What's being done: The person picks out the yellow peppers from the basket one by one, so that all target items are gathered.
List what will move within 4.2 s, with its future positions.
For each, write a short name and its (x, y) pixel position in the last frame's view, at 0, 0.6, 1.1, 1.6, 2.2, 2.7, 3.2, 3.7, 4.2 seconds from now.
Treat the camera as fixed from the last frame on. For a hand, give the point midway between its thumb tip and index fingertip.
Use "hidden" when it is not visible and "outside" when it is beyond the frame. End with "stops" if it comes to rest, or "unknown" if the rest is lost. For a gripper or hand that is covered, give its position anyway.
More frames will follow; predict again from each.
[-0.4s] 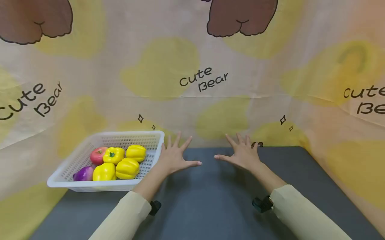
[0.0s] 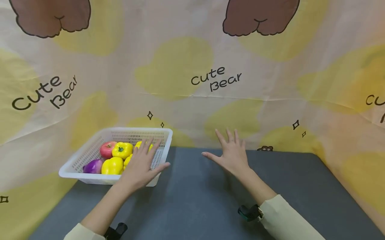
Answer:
white plastic basket: (119, 156) (121, 157) (121, 157) (127, 157) (144, 157) (161, 157) (181, 158) (209, 160) (228, 162)
yellow bell pepper: (128, 163) (128, 163) (128, 163) (140, 164) (158, 165) (175, 165) (194, 167) (219, 169) (240, 169)
yellow bell pepper: (143, 147) (143, 147) (143, 147) (148, 149) (165, 150) (180, 150) (198, 151) (220, 152) (238, 152)
left hand: (162, 152) (71, 158) (64, 166) (73, 166) (92, 165) (112, 163) (132, 163) (162, 157) (186, 150)
right hand: (207, 142) (179, 138) (158, 155) (162, 157) (181, 159) (200, 159) (221, 161) (251, 163) (273, 162)

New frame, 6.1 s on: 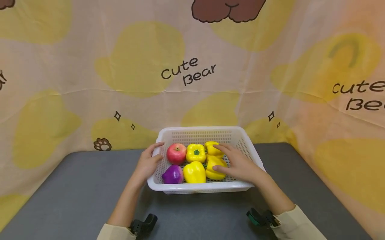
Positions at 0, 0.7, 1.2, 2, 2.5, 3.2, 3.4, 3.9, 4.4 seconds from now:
yellow bell pepper: (216, 168) (216, 169) (218, 170) (222, 170) (222, 166) (221, 159) (226, 154) (245, 140) (258, 136)
right hand: (212, 158) (207, 168) (209, 170) (213, 166) (214, 164) (217, 156) (223, 149) (245, 134) (259, 129)

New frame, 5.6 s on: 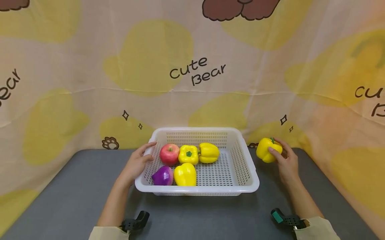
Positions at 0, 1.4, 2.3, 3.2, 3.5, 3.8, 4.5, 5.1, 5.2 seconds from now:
yellow bell pepper: (269, 150) (265, 159) (265, 157) (264, 154) (264, 153) (263, 151) (261, 147) (259, 143) (259, 144)
right hand: (269, 143) (260, 156) (259, 154) (257, 151) (257, 151) (256, 149) (254, 145) (253, 142) (253, 142)

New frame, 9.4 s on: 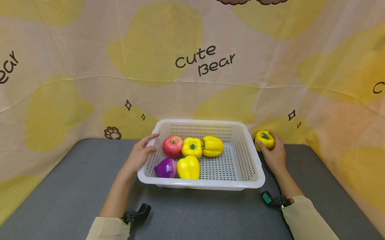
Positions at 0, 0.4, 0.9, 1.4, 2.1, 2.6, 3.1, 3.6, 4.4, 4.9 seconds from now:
right hand: (263, 137) (263, 137) (263, 137) (263, 137) (269, 131) (274, 122) (269, 116) (240, 127) (223, 140) (221, 142)

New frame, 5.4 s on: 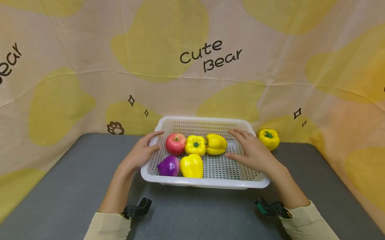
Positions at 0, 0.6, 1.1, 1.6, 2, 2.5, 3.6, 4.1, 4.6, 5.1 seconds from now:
yellow bell pepper: (216, 144) (216, 144) (216, 144) (216, 144) (216, 144) (217, 144) (216, 147) (217, 150) stops
right hand: (225, 144) (223, 147) (219, 149) (218, 150) (217, 148) (212, 145) (205, 146) stops

